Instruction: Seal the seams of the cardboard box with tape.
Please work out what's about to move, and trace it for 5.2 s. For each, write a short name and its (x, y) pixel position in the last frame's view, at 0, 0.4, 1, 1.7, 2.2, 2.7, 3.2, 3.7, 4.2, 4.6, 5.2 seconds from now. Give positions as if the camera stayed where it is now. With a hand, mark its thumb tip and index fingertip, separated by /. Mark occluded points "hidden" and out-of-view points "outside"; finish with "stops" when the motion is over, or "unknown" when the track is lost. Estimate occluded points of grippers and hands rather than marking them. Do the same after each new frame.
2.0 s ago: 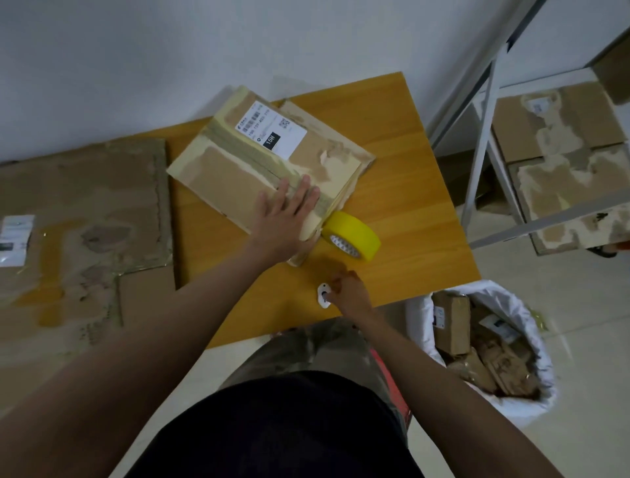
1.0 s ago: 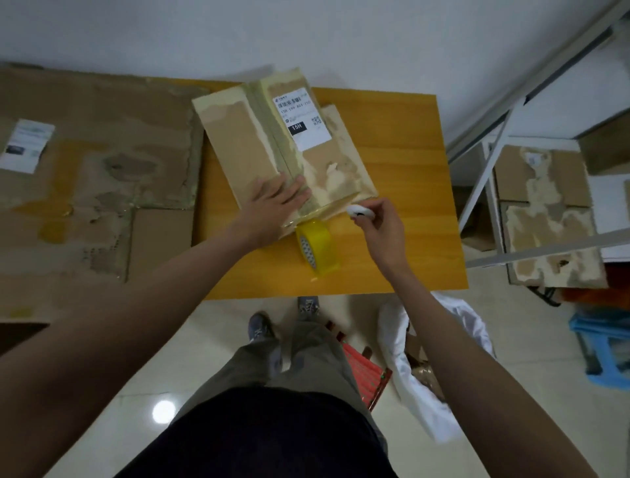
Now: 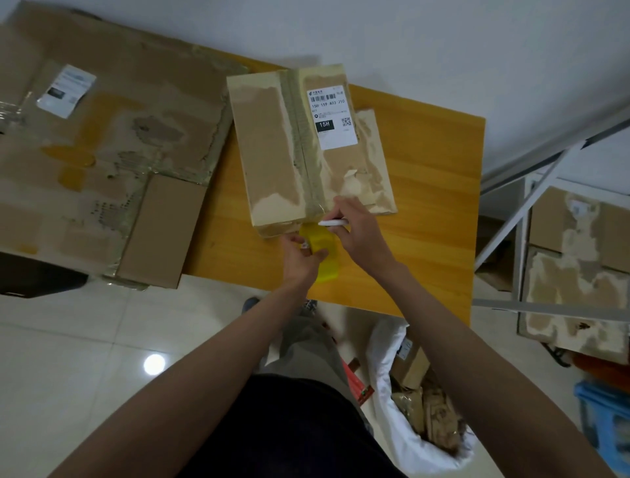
yellow tape roll: (320, 252) (322, 258) (320, 258) (321, 263) (313, 273) (338, 283) (347, 266) (366, 273) (380, 285) (402, 276) (400, 274)
small white oval cutter: (333, 223) (331, 226) (362, 258) (361, 254) stops
left hand: (325, 249)/(303, 241) (326, 250)/(302, 243) (324, 247)/(303, 240) (325, 246)/(303, 240) (323, 253)/(300, 242) (342, 247)/(338, 249) (353, 242)/(353, 244) (371, 244)/(371, 244) (374, 267)/(369, 233) (362, 243)/(359, 241) (327, 215)/(317, 175)
right hand: (334, 225)/(330, 222) (331, 229)/(327, 225) (359, 258)/(362, 247) (314, 229)/(313, 227) (313, 239)/(312, 235) (344, 249)/(340, 247) (358, 270)/(384, 242) (383, 274)/(383, 271) (391, 286)/(395, 278) (378, 275)/(396, 252) (350, 199)/(342, 192)

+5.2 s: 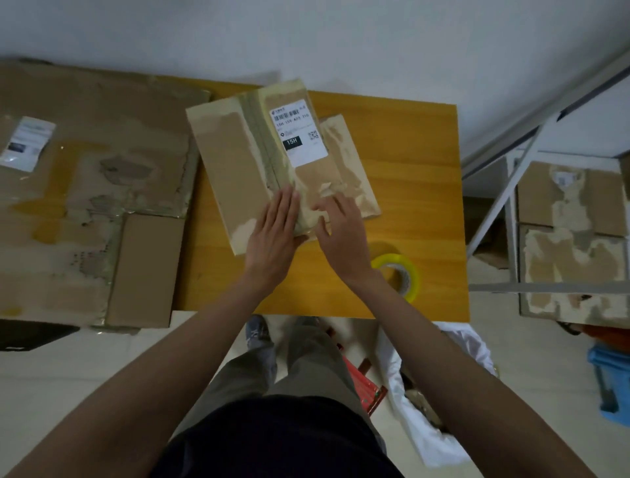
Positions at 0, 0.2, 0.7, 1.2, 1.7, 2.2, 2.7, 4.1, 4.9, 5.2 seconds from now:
yellow tape roll: (395, 279) (395, 279) (395, 279) (395, 279) (395, 279) (395, 279) (395, 279) (395, 233) (326, 109) (301, 104)
left hand: (307, 233)/(291, 195) (307, 229)/(291, 194) (271, 158)/(264, 128) (274, 145)/(239, 84) (279, 139)/(272, 90) (279, 117)/(269, 90) (337, 143)/(346, 106) (383, 207)/(389, 199) (297, 80)/(298, 75) (267, 63)/(281, 51)
right hand: (326, 216)/(318, 210) (310, 214)/(302, 207) (279, 168)/(274, 147) (267, 141)/(263, 87) (279, 123)/(284, 90) (292, 107)/(289, 86) (377, 141)/(379, 106) (397, 249)/(400, 232) (339, 109)/(335, 103) (316, 106)/(308, 94)

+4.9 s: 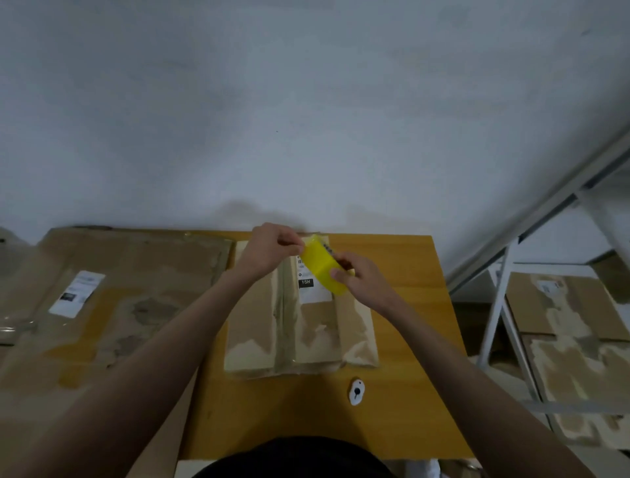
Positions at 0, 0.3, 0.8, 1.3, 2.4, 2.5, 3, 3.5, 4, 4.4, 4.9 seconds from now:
yellow tape roll: (324, 265) (304, 263) (301, 273) (301, 272) (305, 265) (306, 262) (303, 268) (304, 269) (296, 275) stops
left hand: (301, 250)/(301, 246) (279, 240)/(289, 233) (280, 259)/(288, 251) (283, 259)/(286, 257) (278, 262)/(277, 259) (278, 256)/(280, 253) (285, 256)/(290, 249) (286, 254)/(285, 253) (270, 255)/(280, 255) (258, 257)/(274, 259) (258, 264)/(276, 264)
right hand: (333, 269)/(330, 263) (315, 265)/(309, 256) (316, 271)/(304, 266) (316, 268)/(304, 261) (318, 259)/(304, 253) (320, 257)/(306, 249) (319, 264)/(306, 255) (314, 263)/(305, 256) (300, 276)/(296, 265) stops

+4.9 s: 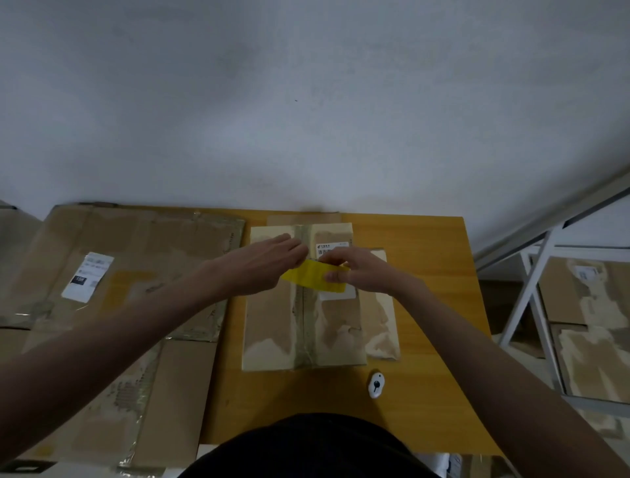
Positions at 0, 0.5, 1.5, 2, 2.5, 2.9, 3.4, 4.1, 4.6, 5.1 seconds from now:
yellow tape roll: (315, 275) (319, 264) (322, 241) (285, 214) (279, 213) (276, 216) (290, 209) (308, 208) (344, 213) (345, 214)
left hand: (276, 263)/(296, 265) (291, 256)/(294, 240) (270, 228)/(268, 226) (248, 222)/(244, 222) (256, 227)/(248, 223) (256, 230)/(248, 228) (258, 225)/(242, 210) (280, 249)/(263, 220) (281, 247)/(263, 220) (300, 246)/(285, 219)
right hand: (322, 273)/(315, 264) (324, 266)/(322, 257) (323, 253)/(333, 229) (278, 222)/(276, 191) (274, 219)/(270, 192) (274, 220)/(267, 194) (298, 219)/(303, 199) (320, 217)/(317, 195) (357, 219)/(348, 193) (353, 224)/(358, 199)

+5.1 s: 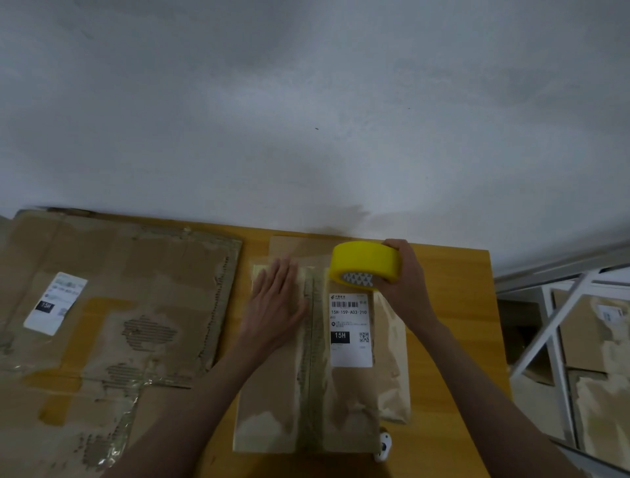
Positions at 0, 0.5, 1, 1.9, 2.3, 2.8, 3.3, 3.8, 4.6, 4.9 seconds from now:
yellow tape roll: (365, 264) (367, 263) (402, 269) (408, 280) (394, 284) (397, 288) (397, 288) (397, 288) (406, 285) (405, 283)
small white oval cutter: (384, 446) (384, 446) (384, 446) (384, 446) (384, 446) (384, 446) (377, 449) (406, 362) (388, 285) (384, 287)
left hand: (307, 296)/(291, 259) (326, 300)/(310, 261) (341, 303)/(319, 261) (380, 310)/(361, 262) (378, 309)/(362, 263) (384, 311)/(364, 264) (378, 311)/(363, 265) (374, 304)/(363, 259) (399, 271)/(399, 268) (397, 269)/(396, 269)
right hand: (374, 276)/(381, 246) (383, 270)/(385, 253) (426, 281)/(414, 254) (428, 291)/(419, 266) (413, 300)/(409, 274) (410, 331)/(424, 305) (377, 454)/(392, 418) (413, 360)/(406, 355) (387, 285)/(392, 286) (383, 288)/(387, 285)

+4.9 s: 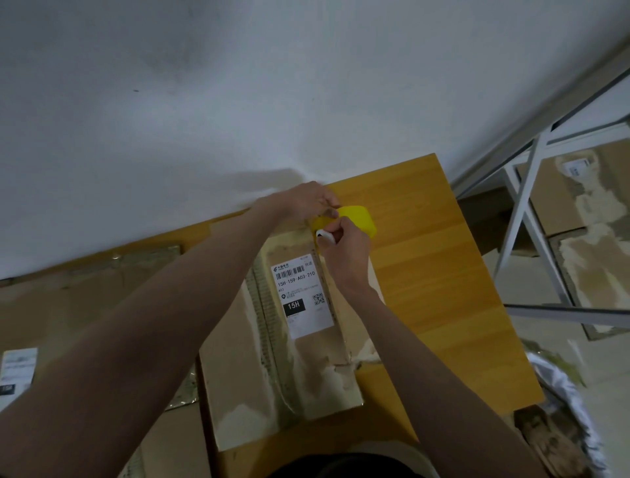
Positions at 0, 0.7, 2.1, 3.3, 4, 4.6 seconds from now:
small cardboard box with shipping label: (277, 333) (277, 333) (277, 333) (277, 333) (266, 341) (267, 335)
yellow tape roll: (349, 223) (339, 231) (393, 307) (440, 357) (399, 365) (399, 365)
small white oval cutter: (326, 237) (360, 319) stops
left hand: (335, 212)/(335, 212) (342, 220)/(345, 214) (375, 288)/(375, 279) (356, 307)/(345, 288) (220, 290)/(195, 267) (191, 277)/(171, 261)
right hand: (323, 238)/(325, 234) (348, 253)/(364, 209) (378, 319)/(397, 308) (408, 356)/(420, 331) (301, 257)/(297, 234) (305, 236)/(308, 220)

